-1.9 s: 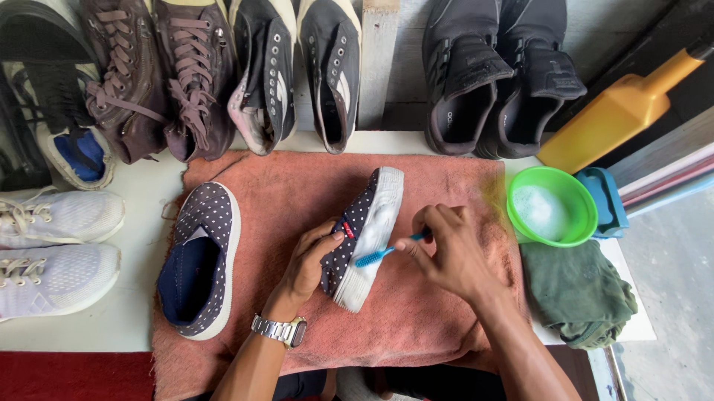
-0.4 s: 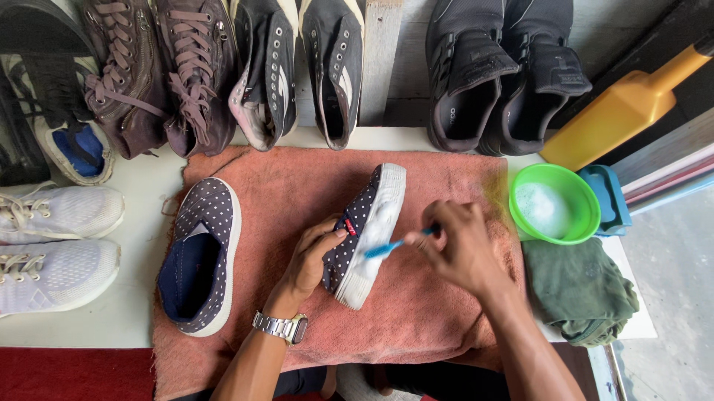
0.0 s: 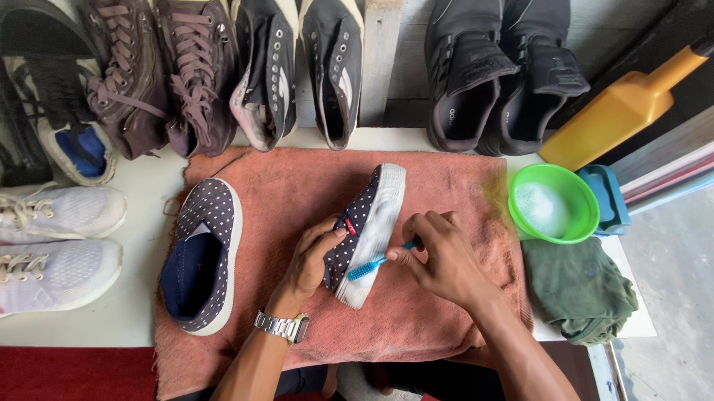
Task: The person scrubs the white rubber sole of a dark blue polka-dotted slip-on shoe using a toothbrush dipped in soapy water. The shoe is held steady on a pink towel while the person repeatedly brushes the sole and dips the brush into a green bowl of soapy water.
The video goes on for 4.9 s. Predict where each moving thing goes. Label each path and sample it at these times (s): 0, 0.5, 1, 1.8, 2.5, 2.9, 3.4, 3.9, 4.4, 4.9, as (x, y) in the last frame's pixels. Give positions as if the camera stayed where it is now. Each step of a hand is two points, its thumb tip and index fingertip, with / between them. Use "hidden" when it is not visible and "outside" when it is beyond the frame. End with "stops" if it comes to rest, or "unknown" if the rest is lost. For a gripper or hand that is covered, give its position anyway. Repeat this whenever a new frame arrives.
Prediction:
navy polka-dot slip-on shoe: (365, 235) (366, 225) (362, 228) (352, 222) (362, 226) (362, 225) (348, 219) (348, 220) (363, 227) (362, 228)
blue toothbrush: (386, 257) (400, 244) (398, 247) (414, 231) (393, 260) (395, 250) (405, 231) (380, 264) (393, 258) (394, 257)
left hand: (345, 231)/(346, 245) (348, 225)/(348, 242) (345, 220)/(348, 238) (326, 215)/(337, 222) (337, 222)/(340, 237) (335, 220)/(337, 237) (327, 209)/(335, 217) (321, 206)/(333, 209) (337, 219)/(343, 234) (340, 220)/(345, 236)
right hand: (389, 250)/(410, 239) (403, 239)/(424, 230) (399, 243)/(420, 233) (414, 226)/(426, 226) (398, 251)/(418, 238) (398, 247)/(419, 234) (404, 229)/(418, 228) (382, 259)/(400, 249) (395, 252)/(418, 238) (392, 255)/(414, 240)

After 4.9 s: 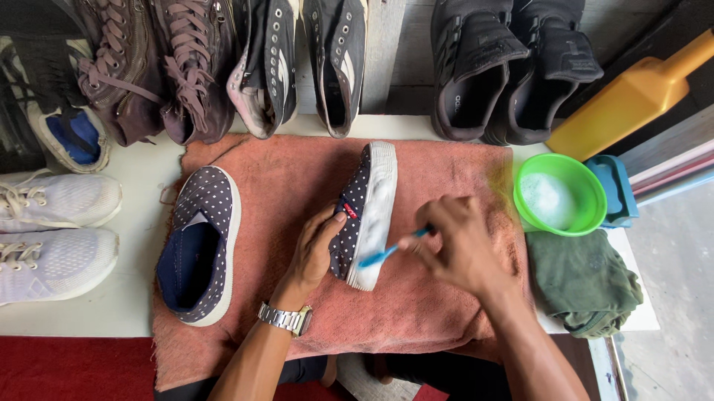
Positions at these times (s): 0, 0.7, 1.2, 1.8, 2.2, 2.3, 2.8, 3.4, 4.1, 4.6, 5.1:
blue toothbrush: (396, 247) (393, 255) (404, 233) (405, 235) (390, 255) (389, 255) (400, 243) (420, 212) (390, 251) (393, 248) (396, 243)
left hand: (341, 210)/(346, 225) (344, 212)/(347, 226) (347, 213)/(354, 227) (345, 213)/(350, 230) (344, 211)/(349, 229) (344, 212)/(348, 229) (347, 214)/(352, 231) (338, 208)/(353, 210) (327, 201)/(339, 206) (343, 214)/(354, 224) (342, 215)/(352, 225)
right hand: (394, 246)/(417, 230) (396, 246)/(418, 233) (401, 236)/(423, 223) (401, 240)/(423, 226) (391, 249)/(416, 236) (393, 249)/(417, 234) (400, 243)/(422, 231) (422, 209)/(434, 211) (390, 247)/(409, 236) (397, 241)/(420, 227) (396, 242)/(419, 228)

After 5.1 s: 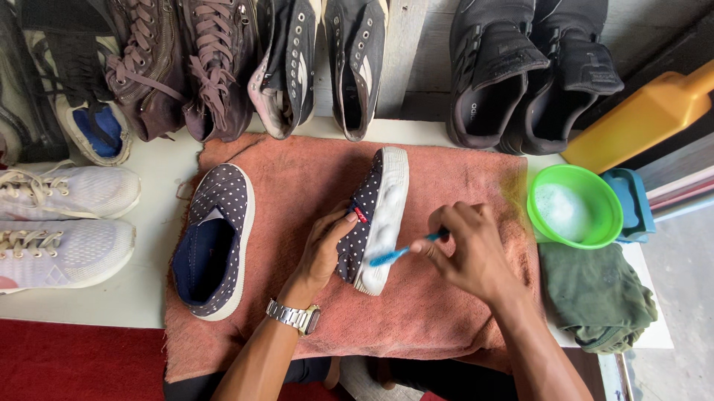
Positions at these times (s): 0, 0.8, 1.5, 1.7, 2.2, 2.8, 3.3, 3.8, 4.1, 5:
navy polka-dot slip-on shoe: (374, 221) (374, 221) (374, 222) (374, 221) (377, 228) (378, 233) (374, 240) stops
blue toothbrush: (408, 247) (411, 246) (400, 253) (417, 228) (410, 237) (414, 235) (436, 211) (423, 228) (425, 221) (462, 189)
left hand: (356, 217)/(365, 228) (356, 215)/(367, 226) (354, 217)/(367, 225) (356, 216)/(370, 226) (358, 221)/(355, 241) (357, 226)/(348, 243) (355, 229)/(349, 246) (359, 234)/(353, 247) (363, 236)/(367, 234) (357, 237)/(366, 238)
right hand: (409, 247)/(432, 234) (410, 248)/(434, 236) (403, 248)/(425, 234) (415, 231)/(438, 220) (414, 233)/(437, 224) (420, 229)/(443, 220) (435, 214)/(460, 208) (429, 220)/(452, 213) (431, 215)/(454, 208) (471, 193)/(485, 198)

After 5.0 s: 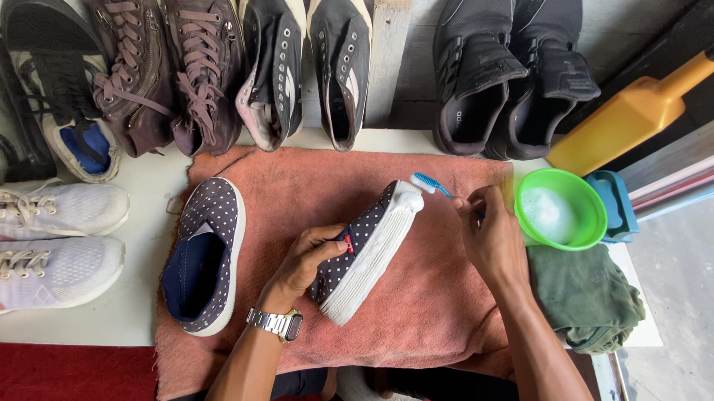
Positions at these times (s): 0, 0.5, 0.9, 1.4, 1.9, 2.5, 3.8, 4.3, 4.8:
blue toothbrush: (448, 195) (429, 207) (435, 194) (440, 190) (439, 205) (427, 197) (433, 193) (427, 201) (424, 204)
right hand: (458, 199)/(472, 203) (440, 206)/(455, 206) (439, 201)/(454, 201) (448, 196)/(463, 200) (446, 220)/(459, 227) (434, 203)/(446, 211) (436, 203)/(449, 206) (434, 206)/(445, 210) (432, 210)/(444, 211)

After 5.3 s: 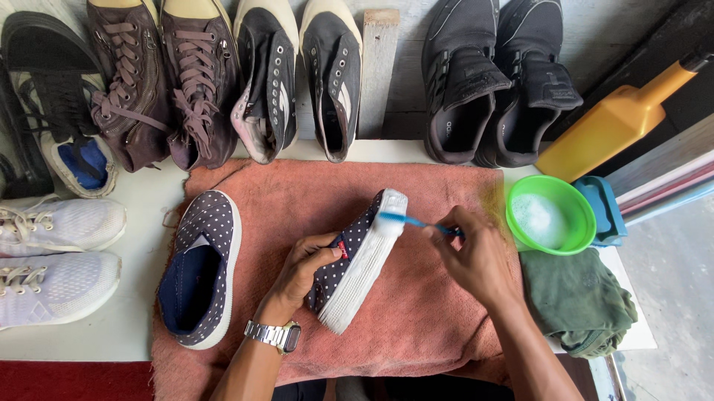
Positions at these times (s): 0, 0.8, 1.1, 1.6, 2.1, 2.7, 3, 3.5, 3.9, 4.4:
blue toothbrush: (422, 224) (425, 211) (430, 208) (433, 205) (433, 188) (436, 195) (419, 202) (425, 203) (426, 199) (422, 213)
left hand: (342, 254)/(351, 252) (344, 255)/(352, 255) (341, 251)/(352, 252) (341, 251)/(349, 257) (350, 258)/(354, 267) (345, 255)/(351, 262) (345, 252)/(351, 258) (345, 253)/(350, 258) (343, 252)/(351, 255) (337, 251)/(347, 250)
right hand: (432, 230)/(440, 229) (436, 218)/(443, 222) (443, 222)/(442, 228) (444, 226)/(449, 225) (440, 194)/(445, 194) (449, 199)/(450, 199) (432, 208)/(432, 210) (432, 204)/(439, 209) (437, 204)/(444, 214) (432, 228)/(442, 237)

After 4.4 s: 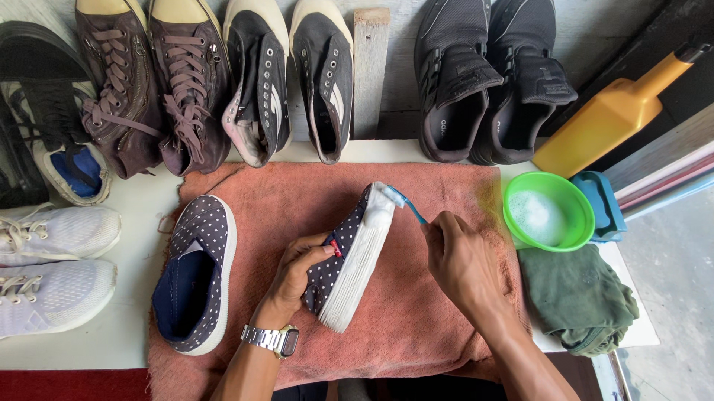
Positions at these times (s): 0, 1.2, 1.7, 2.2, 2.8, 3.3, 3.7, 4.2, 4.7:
blue toothbrush: (416, 213) (420, 201) (412, 208) (414, 210) (419, 201) (417, 207) (417, 208) (411, 228) (409, 230)
left hand: (332, 253)/(342, 252) (338, 255)/(348, 258) (336, 255)/(345, 260) (336, 255)/(344, 261) (328, 252)/(337, 252) (330, 252)/(335, 256) (334, 260)/(336, 269) (328, 257)/(329, 266) (334, 256)/(339, 262)
right hand: (427, 227)/(437, 236) (431, 208)/(435, 211) (426, 213)/(429, 217) (427, 214)/(431, 217) (430, 212)/(431, 215) (427, 212)/(433, 216) (426, 215)/(433, 217) (421, 227)/(425, 232) (417, 232)/(424, 234)

